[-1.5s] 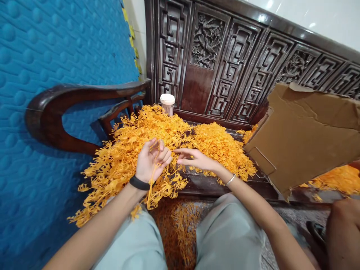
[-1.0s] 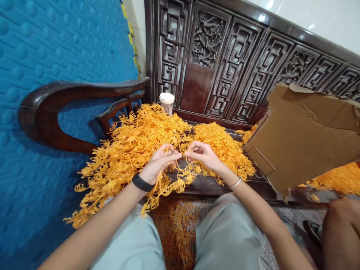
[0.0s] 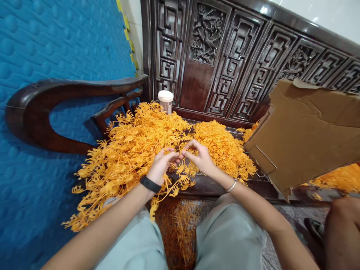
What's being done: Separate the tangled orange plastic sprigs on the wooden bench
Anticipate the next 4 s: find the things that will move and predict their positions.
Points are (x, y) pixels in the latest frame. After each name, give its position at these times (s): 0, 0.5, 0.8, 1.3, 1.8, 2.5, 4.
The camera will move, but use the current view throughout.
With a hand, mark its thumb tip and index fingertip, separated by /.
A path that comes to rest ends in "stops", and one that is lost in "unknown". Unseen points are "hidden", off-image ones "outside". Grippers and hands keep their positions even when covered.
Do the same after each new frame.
orange plastic sprig: (173, 182) (175, 178) (171, 182) (175, 190) (171, 183) (172, 183) (174, 187)
left hand: (181, 153)/(176, 151) (178, 151)/(180, 150) (184, 152)/(183, 156) (183, 161)/(175, 170) (175, 148)/(170, 160) (181, 155)/(178, 148) (191, 163)/(187, 162)
right hand: (182, 152)/(185, 152) (186, 150)/(185, 149) (188, 151)/(190, 154) (233, 131)/(233, 131) (209, 132)/(207, 133) (183, 155)/(187, 153) (188, 159)/(189, 159)

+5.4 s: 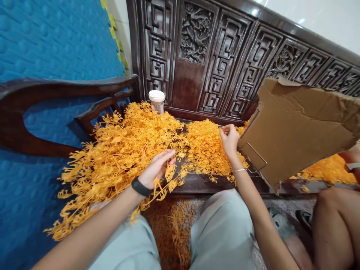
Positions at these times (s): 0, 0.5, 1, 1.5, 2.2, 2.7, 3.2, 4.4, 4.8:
orange plastic sprig: (166, 183) (165, 184) (165, 184) (163, 187) (152, 189) (147, 184) (152, 181) (147, 192) (139, 193)
left hand: (177, 153)/(174, 157) (177, 151)/(174, 153) (179, 152)/(176, 162) (181, 160)/(170, 172) (162, 154)/(152, 167) (153, 142)/(151, 151) (155, 145)/(162, 149) (153, 146)/(147, 155) (147, 147)/(142, 158)
right hand: (223, 131)/(224, 130) (194, 137)/(193, 143) (182, 155)/(182, 156) (181, 159)/(181, 160) (226, 129)/(227, 127) (215, 129)/(217, 125) (168, 151)/(169, 161) (199, 136)/(200, 139) (217, 131)/(218, 129)

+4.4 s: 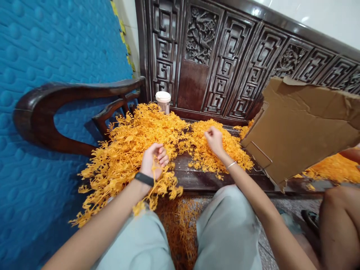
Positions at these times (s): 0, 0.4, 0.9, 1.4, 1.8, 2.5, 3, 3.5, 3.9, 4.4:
orange plastic sprig: (161, 186) (156, 187) (160, 185) (163, 184) (167, 182) (161, 183) (162, 181) (167, 178) (173, 171) (187, 159)
left hand: (165, 144)/(159, 152) (161, 145)/(157, 155) (172, 146)/(170, 154) (177, 150)/(174, 157) (181, 147)/(175, 156) (171, 144)/(165, 152) (169, 142)/(166, 151) (165, 139)/(162, 152) (159, 137)/(160, 152) (171, 139)/(170, 157)
right hand: (206, 135)/(207, 138) (222, 130)/(223, 128) (187, 143)/(186, 146) (182, 157)/(187, 163) (187, 149)/(193, 154) (221, 131)/(223, 130) (178, 170)/(176, 168) (182, 164)/(184, 165) (190, 153)/(193, 156) (210, 136)/(212, 142)

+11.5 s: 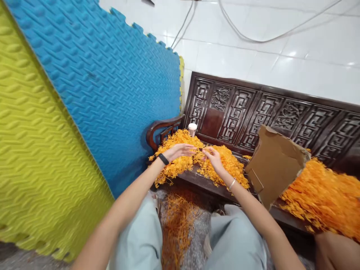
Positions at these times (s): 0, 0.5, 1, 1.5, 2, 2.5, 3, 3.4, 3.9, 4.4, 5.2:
orange plastic sprig: (198, 152) (215, 144) (204, 184) (206, 190) (209, 190) (199, 161) (201, 170) (199, 167) (199, 173) (199, 169) (189, 173)
left hand: (189, 146)/(195, 148) (181, 177)/(184, 169) (190, 157)/(190, 158) (206, 169)/(208, 161) (208, 167)/(209, 166) (202, 153)/(204, 151) (204, 156)/(206, 155) (209, 159)/(209, 163) (202, 156)/(203, 161) (200, 155)/(201, 160) (196, 151)/(193, 161)
right hand: (203, 151)/(204, 151) (214, 146)/(213, 146) (208, 159)/(208, 158) (213, 154)/(201, 157) (215, 158)/(207, 163) (208, 162)/(206, 155) (207, 160)/(207, 158) (206, 163)/(207, 163) (206, 164)/(207, 161) (208, 153)/(205, 151) (216, 149)/(213, 150)

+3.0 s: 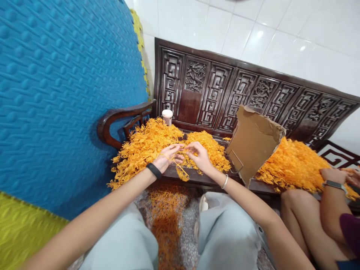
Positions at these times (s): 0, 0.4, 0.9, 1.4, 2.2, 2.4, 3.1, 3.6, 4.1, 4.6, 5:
orange plastic sprig: (181, 165) (178, 162) (179, 168) (179, 164) (166, 173) (166, 191) (159, 175) (173, 136) (160, 180) (172, 170) (178, 173)
left hand: (183, 148)/(185, 147) (189, 151)/(189, 156) (180, 149)/(182, 154) (177, 147)/(179, 154) (171, 144)/(169, 157) (177, 147)/(174, 161) (168, 142)/(174, 156) (159, 141)/(167, 144) (171, 148)/(181, 151) (180, 166)/(177, 174) (178, 167)/(179, 173)
right hand: (187, 153)/(186, 150) (186, 156)/(188, 155) (186, 157)/(187, 153) (187, 143)/(183, 141) (196, 137)/(192, 139) (183, 161)/(177, 154) (181, 175)/(170, 162) (181, 147)/(177, 147) (172, 171)/(166, 168) (175, 163)/(169, 152) (174, 162)/(178, 159)

